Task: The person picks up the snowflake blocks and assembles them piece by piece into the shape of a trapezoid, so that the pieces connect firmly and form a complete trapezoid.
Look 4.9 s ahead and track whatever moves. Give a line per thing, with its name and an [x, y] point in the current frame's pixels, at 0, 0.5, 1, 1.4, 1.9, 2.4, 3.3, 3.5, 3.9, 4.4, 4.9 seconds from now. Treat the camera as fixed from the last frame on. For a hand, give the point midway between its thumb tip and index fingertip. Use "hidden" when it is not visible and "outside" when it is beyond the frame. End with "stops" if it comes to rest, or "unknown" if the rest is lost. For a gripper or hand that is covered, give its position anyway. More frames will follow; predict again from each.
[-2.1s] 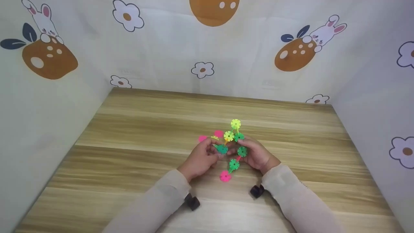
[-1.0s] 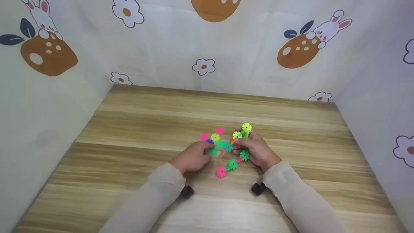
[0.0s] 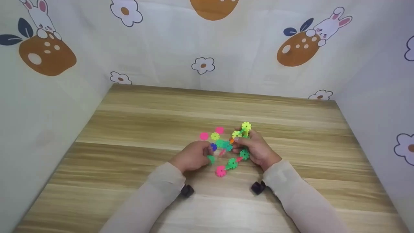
green snowflake block: [212, 159] [210, 159] [216, 155] [216, 156] [215, 157] [216, 156] [217, 155] [217, 154] stops
blue snowflake block: [213, 147] [213, 147] [213, 147] hidden hidden hidden [209, 157] [208, 159] [208, 161] [207, 156] [211, 156]

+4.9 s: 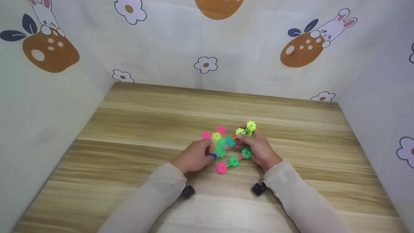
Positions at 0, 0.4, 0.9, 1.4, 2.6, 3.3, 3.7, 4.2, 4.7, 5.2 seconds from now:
multicolored snowflake block chain: [232, 140] [232, 140] [233, 138] [233, 140] [239, 136] stops
green snowflake block: [220, 152] [219, 150] [220, 148] [222, 151] [228, 145] stops
blue snowflake block: [213, 156] [213, 153] [215, 151] hidden hidden [225, 151] stops
left hand: [209, 158] [209, 156] [213, 154] [221, 154] [225, 149] stops
right hand: [235, 134] [236, 133] [237, 132] [237, 133] [243, 128] stops

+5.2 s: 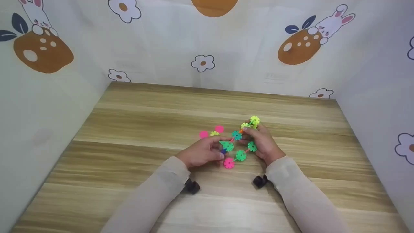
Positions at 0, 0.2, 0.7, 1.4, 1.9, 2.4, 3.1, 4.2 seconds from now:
green snowflake block: [228, 146] [229, 148] [230, 146] [222, 139] [216, 136] [228, 138] stops
blue snowflake block: [224, 151] [225, 153] [226, 152] [217, 142] [211, 137] [222, 142] stops
green snowflake block: [222, 143] [222, 143] [222, 143] [222, 143] [222, 143] [222, 143] [211, 151] [214, 150]
left hand: [226, 150] [227, 151] [228, 150] [222, 140] [219, 137] [215, 144] [207, 152] [212, 149]

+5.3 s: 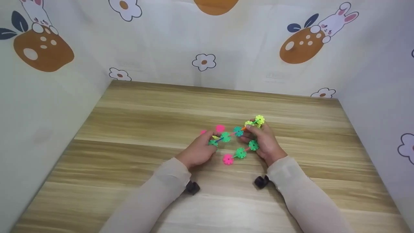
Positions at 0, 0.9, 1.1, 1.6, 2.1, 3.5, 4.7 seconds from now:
multicolored snowflake block chain: [239, 131] [237, 133] [237, 133] [235, 134] [235, 134] [238, 130] [242, 124]
green snowflake block: [226, 137] [224, 138] [224, 139] [222, 139] [223, 139] [225, 137] [229, 128]
blue snowflake block: [219, 140] hidden hidden hidden hidden [218, 142] [223, 131]
green snowflake block: [213, 142] [212, 142] [211, 142] [210, 140] [209, 141] [213, 146] [216, 134]
pink snowflake block: [203, 132] [203, 132] [203, 132] hidden hidden [204, 141] [212, 142]
left hand: [216, 144] [222, 138] [222, 138] [218, 138] [220, 137] [201, 141] [209, 147]
right hand: [245, 126] [243, 126] [242, 127] [241, 127] [240, 127] [245, 124] [252, 121]

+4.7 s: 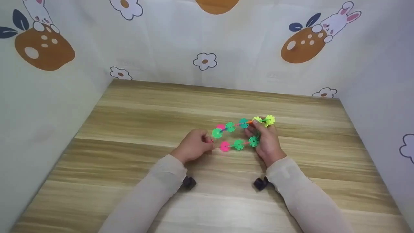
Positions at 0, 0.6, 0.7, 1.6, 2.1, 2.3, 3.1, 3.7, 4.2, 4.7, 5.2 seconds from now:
multicolored snowflake block chain: [243, 124] [242, 124] [242, 124] [239, 126] [237, 128] stops
green snowflake block: [230, 127] [228, 127] [227, 127] [224, 128] stops
blue snowflake block: [223, 131] [221, 130] [220, 130] [217, 129] stops
green snowflake block: [217, 133] [214, 133] [214, 133] [210, 131] stops
left hand: [209, 147] [217, 140] [218, 140] [217, 137] [217, 138] [217, 138] [214, 137] [217, 136] [220, 133] [215, 131] [216, 135]
right hand: [253, 121] [252, 121] [251, 121] [247, 123] stops

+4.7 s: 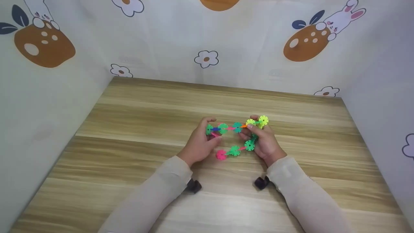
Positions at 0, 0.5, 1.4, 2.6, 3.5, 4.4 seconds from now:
multicolored snowflake block chain: [237, 127] [238, 127] [229, 125] [204, 113] [208, 116] [215, 118]
green snowflake block: [223, 129] [223, 129] [217, 132] [204, 123] [208, 125] [214, 129]
green snowflake block: [210, 129] [210, 130] hidden [206, 136] [211, 138] [215, 144]
yellow snowflake block: [218, 133] [218, 133] [218, 133] [218, 133] [222, 145] [228, 147]
left hand: [216, 130] [218, 134] [214, 140] [206, 127] [211, 131] [216, 138]
right hand: [246, 123] [247, 123] [241, 124] [223, 143] [221, 147] [226, 147]

